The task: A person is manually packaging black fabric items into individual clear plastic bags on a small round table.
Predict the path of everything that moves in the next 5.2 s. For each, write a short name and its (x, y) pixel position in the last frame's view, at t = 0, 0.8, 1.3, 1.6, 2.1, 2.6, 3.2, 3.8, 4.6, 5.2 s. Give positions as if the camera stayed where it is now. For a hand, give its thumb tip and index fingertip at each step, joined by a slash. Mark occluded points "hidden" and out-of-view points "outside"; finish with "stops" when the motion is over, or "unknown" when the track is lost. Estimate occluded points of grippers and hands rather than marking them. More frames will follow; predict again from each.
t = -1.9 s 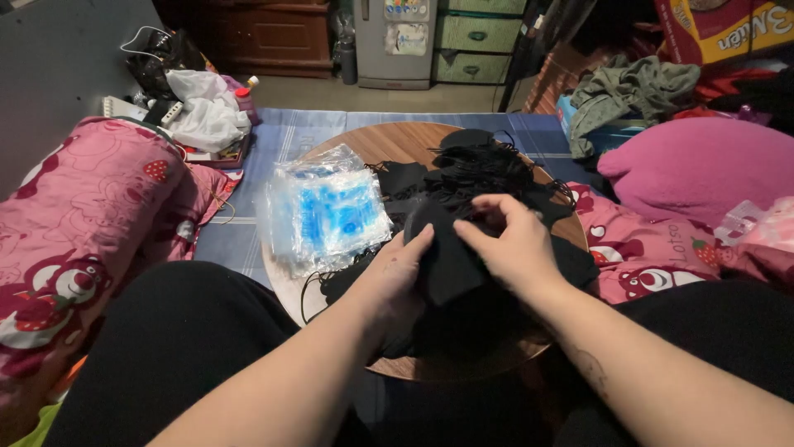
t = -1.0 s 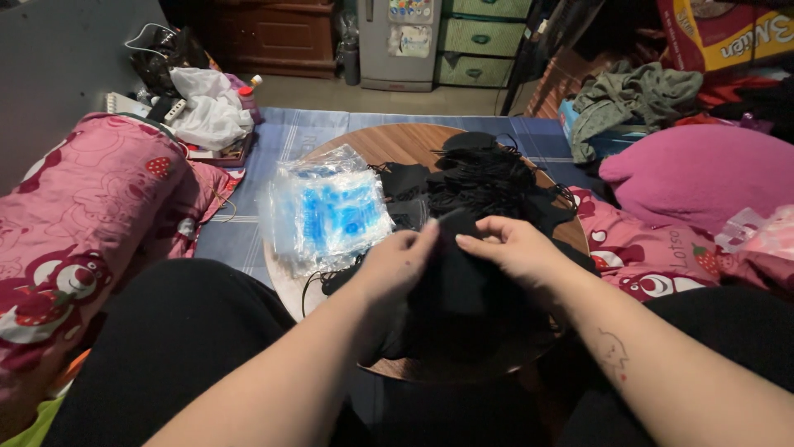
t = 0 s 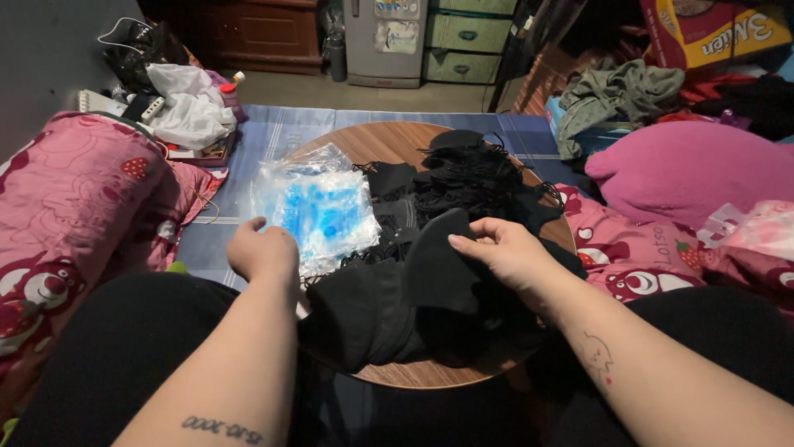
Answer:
small bunch of black face masks: (444, 263) (443, 265) (440, 266) (436, 271) (428, 261) (362, 268) (340, 268) (344, 271) (349, 281) (350, 281)
clear plastic bag: (313, 214) (318, 213) (330, 204) (323, 205) (319, 204) (328, 193) (333, 196) (335, 200) (361, 217) (350, 205)
left hand: (276, 237)/(269, 226) (275, 232)/(275, 228) (287, 192)/(289, 178) (282, 216)/(272, 190) (287, 193)/(282, 195) (311, 178)/(308, 182) (321, 182)/(318, 192) (326, 187)/(322, 197) (356, 201)/(338, 208) (330, 210)/(329, 220)
right hand: (452, 244)/(457, 236) (450, 244)/(456, 234) (445, 246)/(448, 236) (438, 255)/(442, 245) (431, 228)/(430, 230) (371, 256)/(368, 245) (348, 252)/(346, 244) (354, 256)/(352, 246) (355, 265)/(360, 252) (362, 264)/(367, 250)

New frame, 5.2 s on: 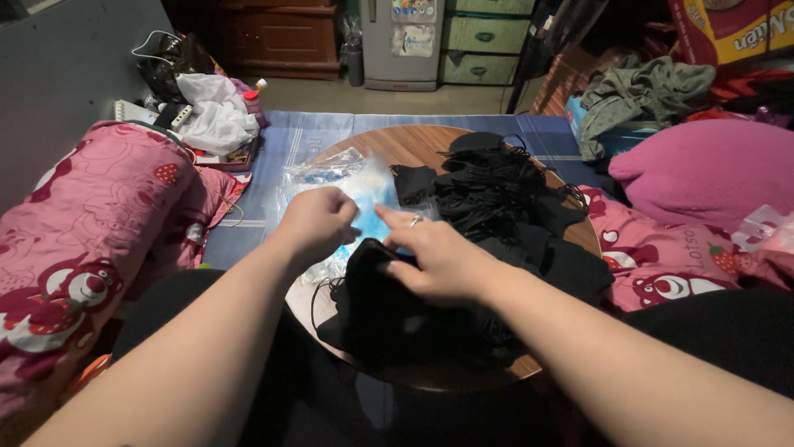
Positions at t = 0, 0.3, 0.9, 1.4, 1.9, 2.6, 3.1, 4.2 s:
small bunch of black face masks: (376, 283) (412, 250) (420, 287) (408, 305) (432, 278) (442, 292) (451, 288) (466, 282)
clear plastic bag: (378, 209) (362, 203) (402, 215) (408, 205) (358, 144) (430, 239) (439, 229) (454, 238)
left hand: (354, 213)/(354, 222) (317, 202)/(324, 215) (404, 201)/(373, 210) (403, 198)/(411, 215) (354, 181)/(339, 142) (423, 223)/(425, 238) (433, 238)/(445, 233) (461, 239)/(477, 233)
right hand: (388, 267)/(392, 252) (423, 229)/(431, 214) (429, 276)/(428, 258) (411, 291)/(403, 275) (445, 270)/(440, 264) (448, 281)/(432, 232) (452, 256)/(442, 253) (463, 236)/(463, 250)

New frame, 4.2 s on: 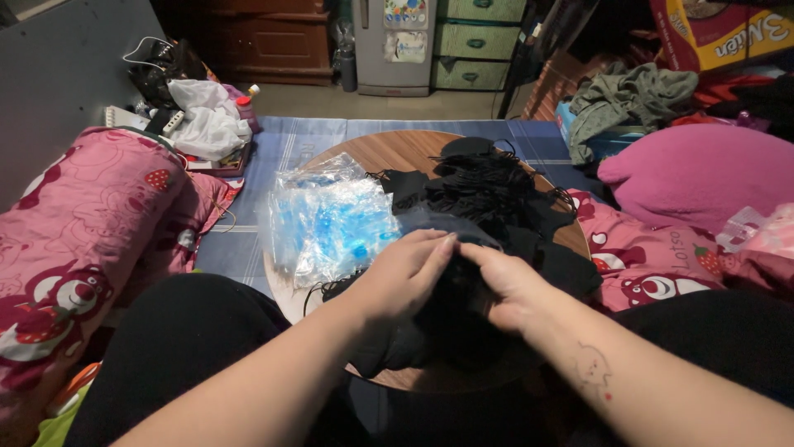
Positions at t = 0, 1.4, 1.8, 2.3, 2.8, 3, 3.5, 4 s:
small bunch of black face masks: (457, 286) (452, 253) (442, 261) (418, 219) (431, 212) (449, 221) (469, 242) (422, 202)
clear plastic bag: (444, 242) (458, 251) (454, 257) (418, 216) (431, 212) (455, 221) (469, 246) (413, 202)
left hand: (450, 244)/(466, 237) (395, 212)/(373, 211) (421, 227)/(412, 243) (393, 198)/(389, 205) (408, 204)/(403, 211) (436, 219)/(424, 217) (441, 232)/(436, 237) (397, 197)/(386, 204)
right hand: (453, 241)/(453, 254) (460, 233)/(464, 225) (449, 241)/(450, 231) (524, 174)/(505, 203) (459, 224)/(464, 230) (493, 184)/(467, 196) (497, 185)/(493, 194) (493, 182)/(468, 222)

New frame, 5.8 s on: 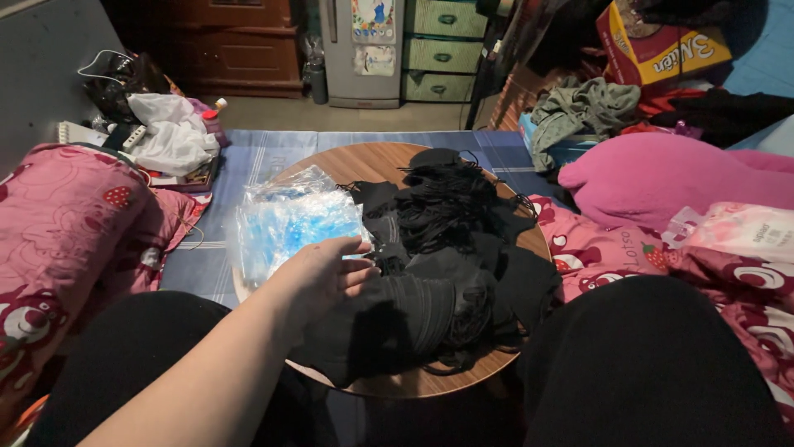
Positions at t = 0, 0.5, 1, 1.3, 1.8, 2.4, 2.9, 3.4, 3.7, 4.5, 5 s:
stack of black face masks: (391, 325) (391, 325) (391, 325) (391, 325) (391, 325) (391, 325) (391, 325) (379, 328) (388, 326) (404, 287) (422, 293)
left hand: (361, 236)/(368, 250) (362, 240)/(371, 254) (363, 245)/(372, 259) (363, 259)/(372, 263) (368, 261)/(372, 271) (351, 248)/(352, 250) (322, 235)/(328, 236) (331, 306)/(329, 307) (343, 329)/(342, 328) (405, 296)/(378, 318) (396, 342)/(362, 363)

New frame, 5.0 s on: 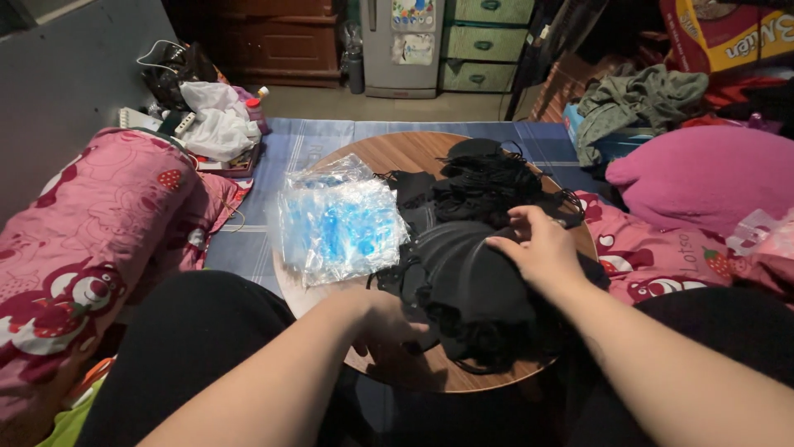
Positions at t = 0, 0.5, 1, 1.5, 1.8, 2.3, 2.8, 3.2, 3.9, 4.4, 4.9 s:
stack of black face masks: (469, 286) (467, 284) (452, 304) stops
black face mask: hidden hidden (499, 279) (479, 265) (469, 263) (406, 210) (376, 196) (380, 202) (384, 205) (427, 241) (435, 252)
black face mask: hidden hidden hidden hidden hidden hidden (486, 279) (485, 279) (480, 264) (480, 249) (465, 256)
left hand: (429, 335)/(393, 353) (425, 332)/(390, 350) (418, 314)/(392, 335) (430, 209)/(448, 257) (477, 243)/(477, 268) (411, 188)/(418, 205) (372, 182)/(373, 180) (380, 186)/(380, 184) (381, 191)/(381, 189) (439, 225)/(441, 220) (443, 214)/(450, 233)
right hand: (493, 240)/(514, 214) (482, 278)/(522, 234) (489, 281)/(505, 241) (479, 221)/(472, 217) (472, 221)/(468, 217) (491, 226)/(501, 219) (482, 274)/(502, 235) (486, 275)/(504, 241) (493, 233)/(503, 222) (480, 211)/(483, 202) (458, 222)/(469, 216)

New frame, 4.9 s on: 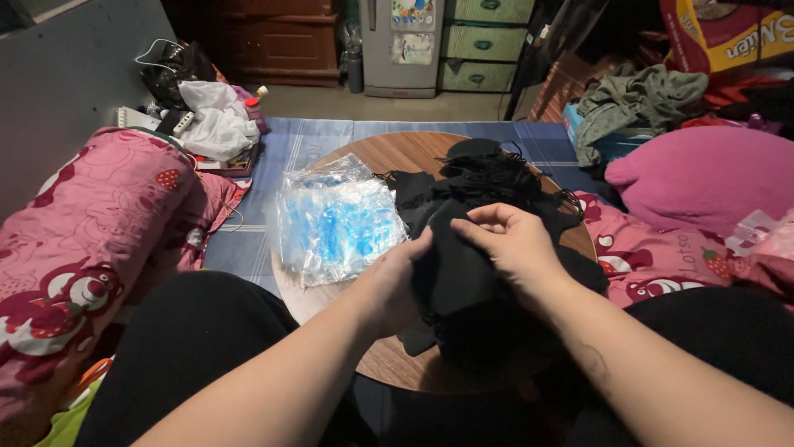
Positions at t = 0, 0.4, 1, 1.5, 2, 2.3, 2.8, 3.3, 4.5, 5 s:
black face mask: (434, 255) (439, 249) (449, 259) (437, 248) (381, 212) (388, 216) (392, 221) (418, 239) (437, 258) (440, 260)
black face mask: (464, 258) (463, 264) (464, 267) (444, 252) (387, 215) (393, 220) (397, 225) (422, 243) (445, 262) (448, 266)
black face mask: hidden hidden hidden hidden (483, 280) (481, 280) (474, 281) (466, 256) (460, 262) (460, 272)
left hand: (443, 217)/(450, 236) (462, 218)/(460, 236) (467, 236)/(466, 246) (442, 209)/(444, 224) (374, 188)/(387, 196) (385, 188)/(393, 203) (394, 193)/(398, 209) (441, 216)/(440, 234) (432, 197)/(474, 239) (465, 232)/(466, 238)
right hand: (458, 224)/(468, 218) (455, 223)/(467, 222) (457, 225)/(473, 231) (483, 224)/(497, 231) (476, 281)/(499, 252) (475, 276)/(494, 248) (465, 258)/(481, 255) (469, 224)/(477, 213) (454, 237)/(468, 225) (455, 236)/(470, 225)

